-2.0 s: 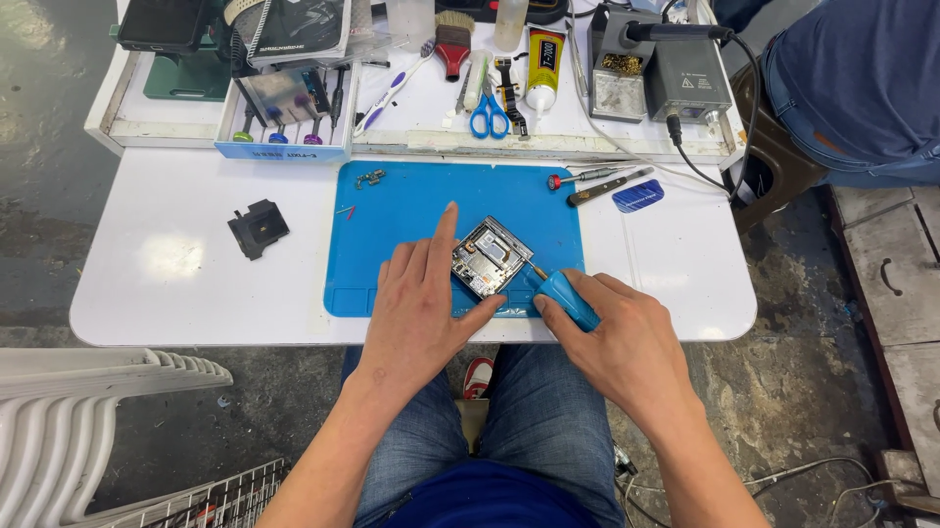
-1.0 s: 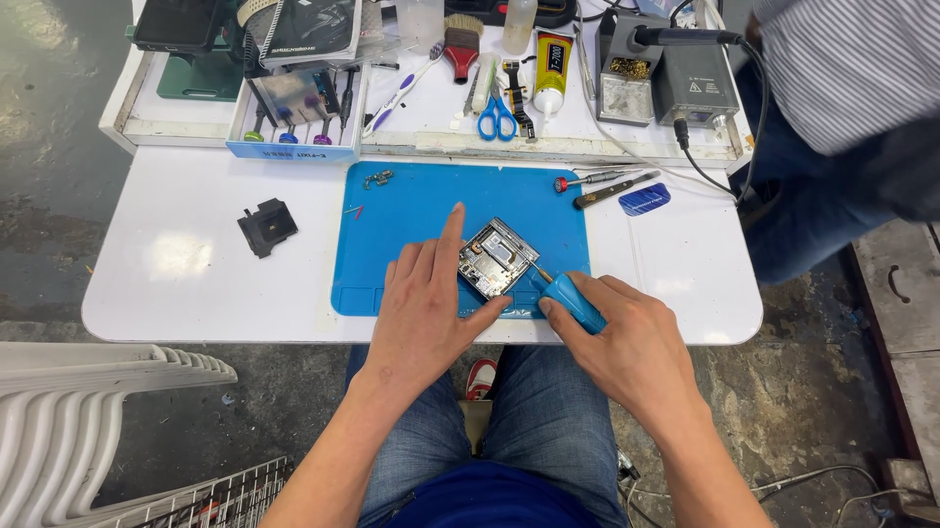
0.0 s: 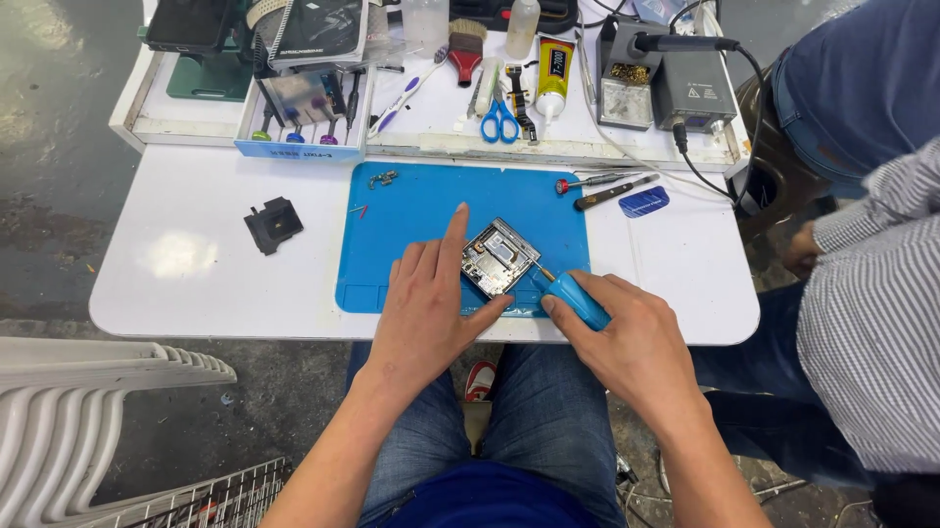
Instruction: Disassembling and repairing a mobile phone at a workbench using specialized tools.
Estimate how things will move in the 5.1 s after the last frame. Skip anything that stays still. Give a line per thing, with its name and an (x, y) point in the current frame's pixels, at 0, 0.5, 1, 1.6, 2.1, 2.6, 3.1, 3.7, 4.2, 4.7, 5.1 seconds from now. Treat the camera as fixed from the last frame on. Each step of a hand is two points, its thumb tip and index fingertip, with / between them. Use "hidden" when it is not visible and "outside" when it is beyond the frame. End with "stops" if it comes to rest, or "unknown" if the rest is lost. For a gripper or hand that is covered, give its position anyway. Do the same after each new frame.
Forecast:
blue rotary glue remover tool: (573, 298) (574, 370) (581, 350) (565, 305) stops
left hand: (512, 298)/(464, 209) (468, 327)/(477, 318) (337, 380)/(320, 433) (515, 310)/(465, 242) (509, 298)/(453, 223) stops
right hand: (550, 305)/(561, 277) (550, 392)/(550, 349) (559, 363)/(560, 331) (542, 312)/(551, 289) stops

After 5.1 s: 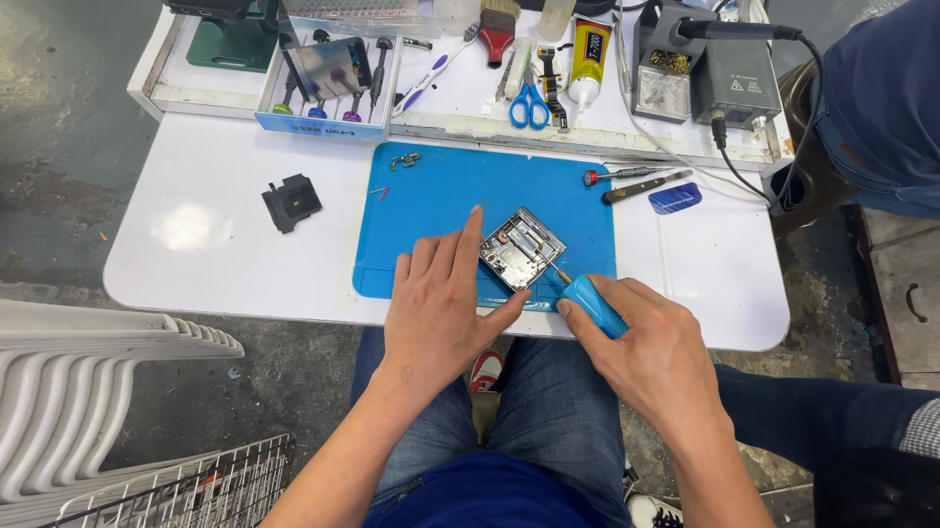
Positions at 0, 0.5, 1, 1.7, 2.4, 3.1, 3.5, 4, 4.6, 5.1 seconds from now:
blue rotary glue remover tool: (590, 302) (590, 302) (590, 302) (592, 300) (594, 299) (618, 299) (619, 299) (582, 317) stops
left hand: (530, 291)/(480, 211) (531, 292)/(479, 210) (531, 292)/(479, 209) (531, 291)/(479, 210) (531, 292)/(478, 210) (515, 220)/(505, 222) (487, 191)/(465, 225) (507, 314)/(461, 242) (530, 290)/(473, 217) (531, 293)/(472, 217)
right hand: (570, 309)/(577, 283) (570, 310)/(577, 284) (570, 311)/(575, 285) (571, 307)/(577, 282) (571, 304)/(580, 279) (595, 293)/(613, 282) (599, 299)/(612, 285) (561, 323)/(572, 299) stops

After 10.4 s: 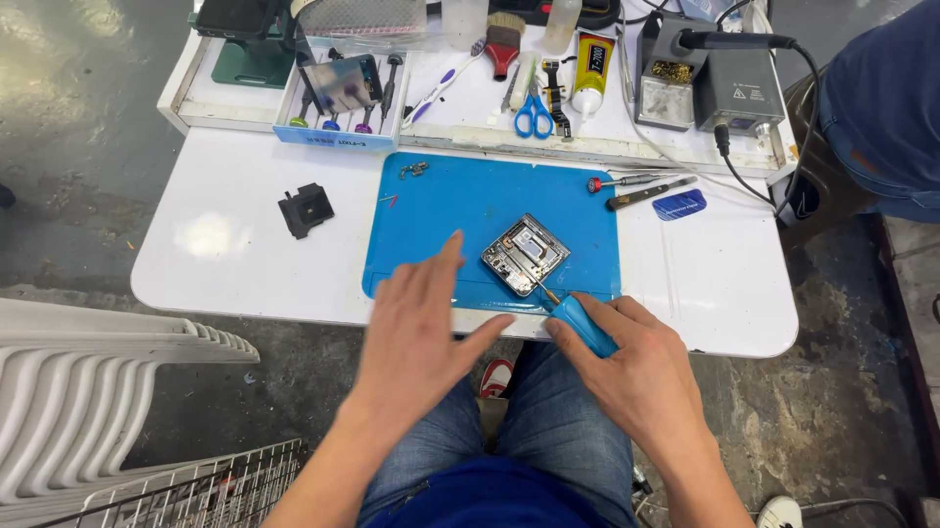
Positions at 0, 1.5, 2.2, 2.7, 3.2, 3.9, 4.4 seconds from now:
left hand: (515, 321)/(460, 236) (534, 292)/(467, 217) stops

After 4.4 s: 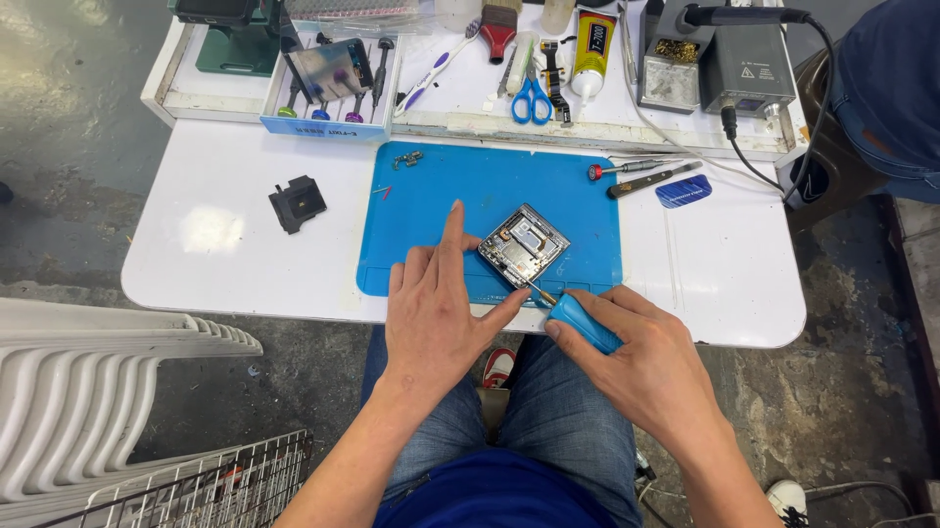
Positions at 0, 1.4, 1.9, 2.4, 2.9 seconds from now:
left hand: (529, 289)/(458, 209) (510, 293)/(462, 208) (525, 290)/(456, 199) stops

